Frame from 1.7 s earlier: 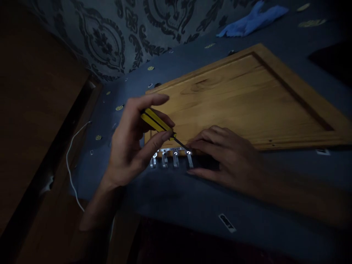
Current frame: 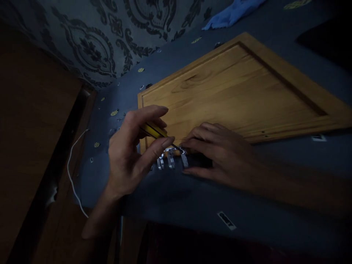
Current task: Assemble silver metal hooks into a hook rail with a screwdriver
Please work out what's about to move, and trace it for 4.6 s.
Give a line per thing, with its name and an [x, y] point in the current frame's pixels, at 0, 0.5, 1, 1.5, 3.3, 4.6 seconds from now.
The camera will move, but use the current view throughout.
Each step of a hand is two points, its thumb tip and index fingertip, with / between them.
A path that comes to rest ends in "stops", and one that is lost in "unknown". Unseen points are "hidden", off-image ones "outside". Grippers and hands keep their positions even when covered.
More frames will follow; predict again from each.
yellow and black screwdriver: [158, 133] [158, 132] [159, 131] [161, 130] [156, 133] [151, 133]
left hand: [172, 139]/[174, 105] [172, 137]/[174, 106] [179, 138]/[174, 102] [176, 136]/[175, 103] [169, 141]/[159, 111] [159, 137]/[157, 110]

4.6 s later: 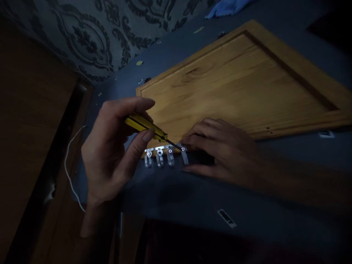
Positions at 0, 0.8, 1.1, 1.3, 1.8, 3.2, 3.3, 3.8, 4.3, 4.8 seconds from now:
yellow and black screwdriver: [150, 129] [160, 137] [158, 135] [150, 132] [150, 132] [138, 128] [146, 131] [153, 133] [160, 131] [154, 131]
left hand: [159, 133]/[157, 102] [177, 140]/[186, 110] [170, 143]/[186, 104] [161, 134]/[165, 98] [163, 135]/[158, 98] [160, 134]/[159, 97] [162, 132]/[157, 99] [170, 137]/[169, 105] [176, 143]/[171, 91] [171, 140]/[165, 100]

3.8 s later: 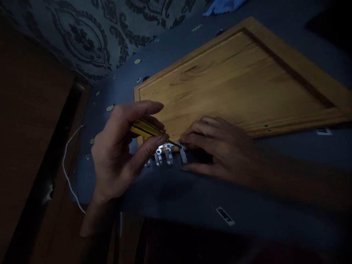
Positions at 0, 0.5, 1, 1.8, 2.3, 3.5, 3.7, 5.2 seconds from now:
yellow and black screwdriver: [151, 131] [158, 130] [152, 130] [150, 128] [152, 130] [135, 126] [146, 129] [152, 134]
left hand: [169, 136]/[166, 103] [174, 142]/[169, 88] [169, 138]/[162, 98] [171, 132]/[159, 114] [177, 135]/[157, 116] [161, 132]/[149, 99] [170, 136]/[157, 107] [169, 140]/[172, 115]

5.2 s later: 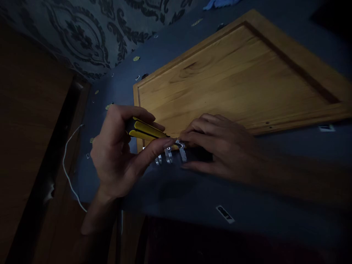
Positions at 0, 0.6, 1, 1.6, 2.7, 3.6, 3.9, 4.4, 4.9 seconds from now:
yellow and black screwdriver: [150, 132] [157, 133] [158, 130] [143, 124] [154, 126] [149, 126] [149, 124] [153, 126] [159, 129]
left hand: [168, 138]/[170, 112] [176, 143]/[180, 104] [175, 145]/[182, 102] [166, 133]/[153, 99] [174, 141]/[174, 99] [176, 141]/[159, 95] [177, 143]/[160, 97] [174, 141]/[168, 100] [177, 148]/[192, 99]

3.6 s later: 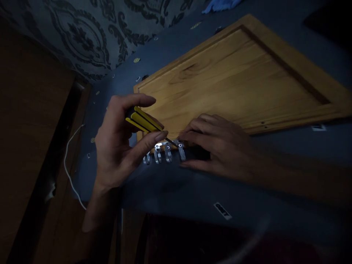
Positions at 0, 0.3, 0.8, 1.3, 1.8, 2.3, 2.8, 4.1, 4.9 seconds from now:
yellow and black screwdriver: [149, 125] [149, 123] [153, 125] [159, 128] [150, 125] [147, 123] [146, 123] [150, 122] [153, 122]
left hand: [175, 139]/[158, 96] [176, 141]/[160, 98] [173, 140]/[167, 101] [176, 147]/[189, 100] [171, 141]/[169, 96] [166, 137]/[153, 96] [166, 134]/[157, 98] [173, 133]/[155, 111] [174, 131]/[160, 106]

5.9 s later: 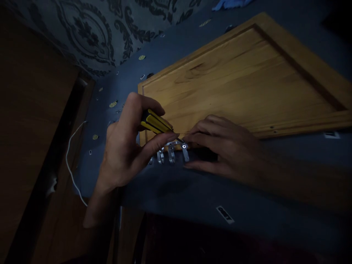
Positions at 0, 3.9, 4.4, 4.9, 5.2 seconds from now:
yellow and black screwdriver: [158, 124] hidden hidden [252, 128] [248, 128]
small silver metal hook: hidden [118, 123] [129, 120] stops
left hand: [180, 137]/[169, 115] [118, 123]/[118, 119] [126, 116]/[129, 116] [129, 129]/[130, 126] [128, 129]/[128, 123]

